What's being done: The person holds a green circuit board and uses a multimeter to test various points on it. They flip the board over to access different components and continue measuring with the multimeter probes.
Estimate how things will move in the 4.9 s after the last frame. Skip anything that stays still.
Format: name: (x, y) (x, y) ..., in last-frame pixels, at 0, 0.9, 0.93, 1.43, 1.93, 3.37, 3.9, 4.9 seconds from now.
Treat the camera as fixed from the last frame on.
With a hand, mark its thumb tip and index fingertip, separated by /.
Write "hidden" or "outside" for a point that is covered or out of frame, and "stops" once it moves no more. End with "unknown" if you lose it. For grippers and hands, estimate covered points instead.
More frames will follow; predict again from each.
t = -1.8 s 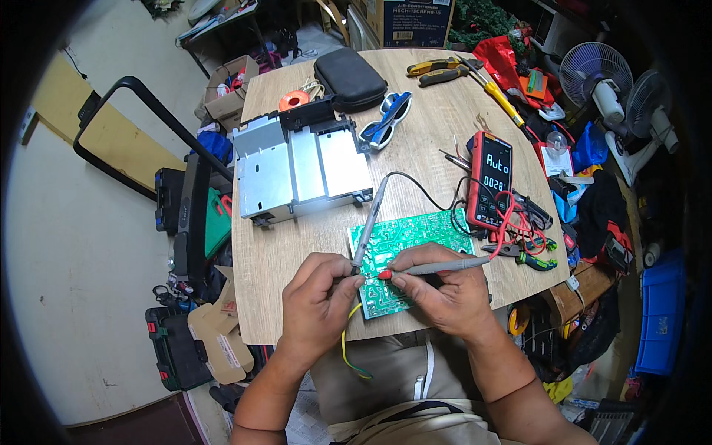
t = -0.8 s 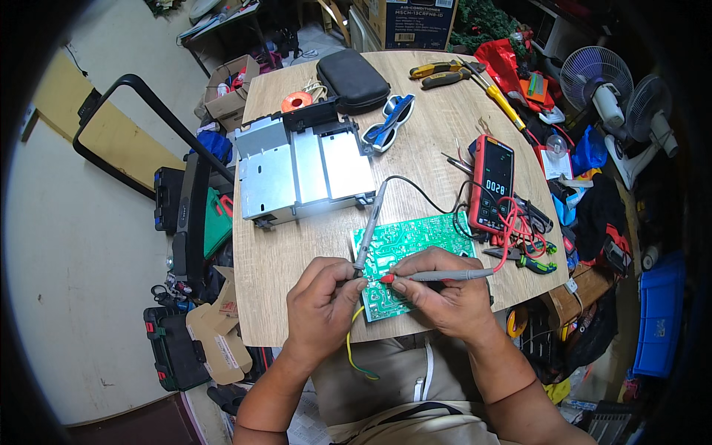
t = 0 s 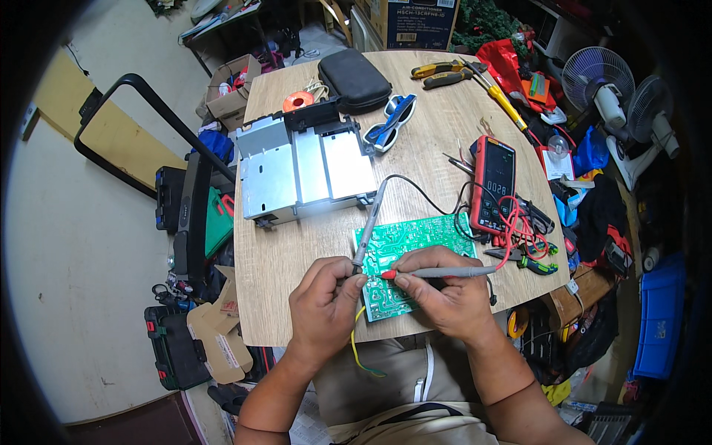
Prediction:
gray multimeter probe with black tip and lead: (369, 227) (372, 226) (372, 226) (378, 226) (384, 227) (392, 234) stops
gray multimeter probe with red tip and lead: (438, 271) (437, 272) (437, 273) (443, 272) (449, 273) (449, 297) (450, 287) (449, 288)
left hand: (363, 276)/(352, 272) (360, 276)/(352, 272) (361, 276)/(352, 272) (366, 278)/(359, 272) (370, 281)/(363, 274) (368, 290)/(361, 286) (368, 285)/(361, 280) (368, 289)/(362, 279)
right hand: (398, 281)/(401, 271) (398, 281)/(400, 271) (398, 281)/(400, 271) (403, 280)/(407, 270) (409, 283)/(413, 272) (408, 301)/(419, 289) (413, 294)/(418, 283) (411, 296)/(415, 286)

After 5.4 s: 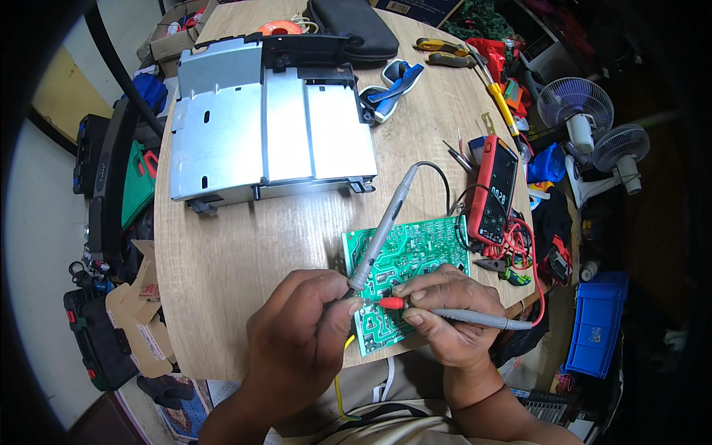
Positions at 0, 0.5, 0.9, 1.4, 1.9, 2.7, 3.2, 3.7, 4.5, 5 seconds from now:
green circuit board: (406, 280) (406, 280) (406, 280) (406, 280) (406, 280) (380, 264) (453, 199) (444, 186) (383, 210) (386, 201)
gray multimeter probe with black tip and lead: (382, 230) (382, 229) (375, 226) (372, 225) (365, 219) (431, 195) hidden hidden hidden hidden
gray multimeter probe with red tip and lead: (455, 315) (468, 301) (454, 307) (472, 287) (505, 275) (443, 195) hidden hidden hidden hidden
left hand: (347, 304)/(340, 293) (348, 302)/(341, 293) (347, 300)/(338, 291) (345, 301)/(337, 292) (331, 293)/(317, 281) (332, 303)/(284, 228) (468, 295)/(459, 191) (472, 200)/(459, 110) (338, 109)/(395, 109) (280, 121)/(404, 120)
right hand: (403, 313)/(413, 305) (413, 308)/(423, 298) (405, 311)/(415, 301) (433, 292)/(434, 280) (471, 282)/(448, 260) (443, 185)/(459, 171) (443, 287)/(464, 134) (498, 209)/(461, 154) (435, 239)/(465, 150) (425, 242)/(452, 158)

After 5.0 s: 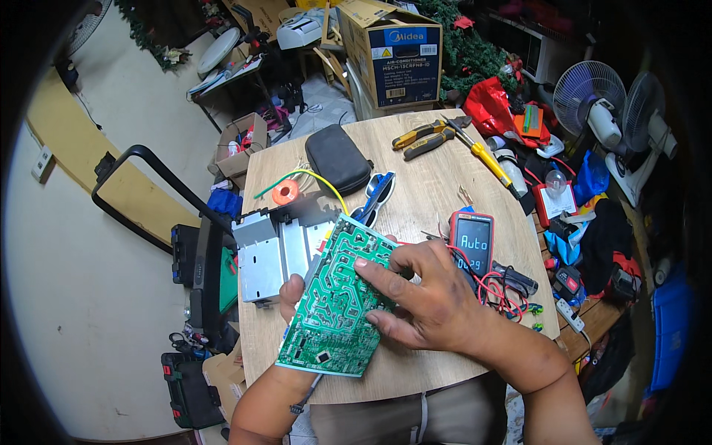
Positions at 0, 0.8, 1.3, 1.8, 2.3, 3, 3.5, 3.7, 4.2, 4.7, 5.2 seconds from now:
green circuit board: (340, 297) (339, 300) (339, 302) (344, 303) (366, 268) (338, 292) (340, 293) (340, 294) (357, 289) (369, 273) (370, 274)
left hand: (274, 269)/(356, 240) (281, 276)/(362, 241) (276, 272)/(349, 246) (292, 300)/(360, 239) (397, 317)/(358, 259) (273, 287)/(351, 248) (268, 281)/(336, 237) (274, 289)/(340, 234) (369, 329)/(352, 251) (397, 317)/(369, 269) (399, 320)/(371, 271)
right hand: (381, 317)/(362, 267) (383, 316)/(368, 265) (388, 299)/(383, 247) (391, 288)/(371, 271) (405, 302)/(370, 269) (396, 313)/(362, 261) (393, 313)/(363, 260) (394, 313)/(363, 262) (398, 318)/(368, 266) (418, 296)/(384, 255) (420, 299)/(381, 261)

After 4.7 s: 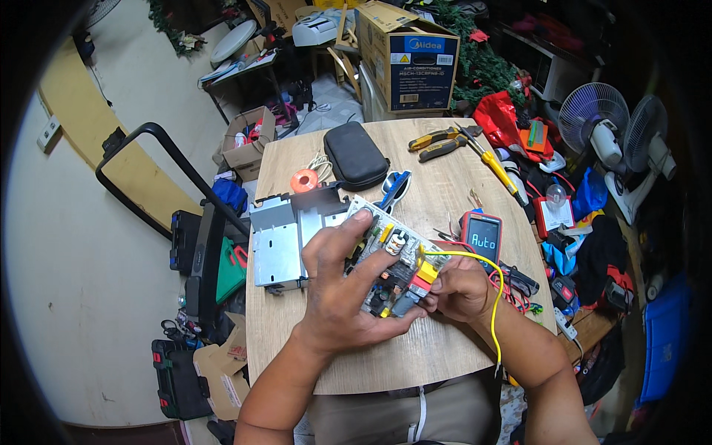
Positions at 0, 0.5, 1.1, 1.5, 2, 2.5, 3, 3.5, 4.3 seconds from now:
green circuit board: (386, 263) (388, 263) (362, 279) (360, 280) (361, 280) (360, 280) (357, 278) (359, 279) (386, 263)
left hand: (411, 307)/(392, 256) (413, 309)/(393, 258) (302, 262)/(373, 238) (317, 267)/(369, 221) (319, 267)/(369, 221) (303, 260)/(363, 232) (303, 258)/(354, 230) (310, 265)/(364, 231) (414, 313)/(380, 252)
right hand: (434, 286)/(402, 246) (436, 288)/(399, 252) (406, 303)/(386, 249) (406, 301)/(387, 246) (404, 301)/(385, 250) (404, 302)/(385, 250) (405, 302)/(391, 240) (404, 303)/(386, 247) (415, 298)/(393, 263)

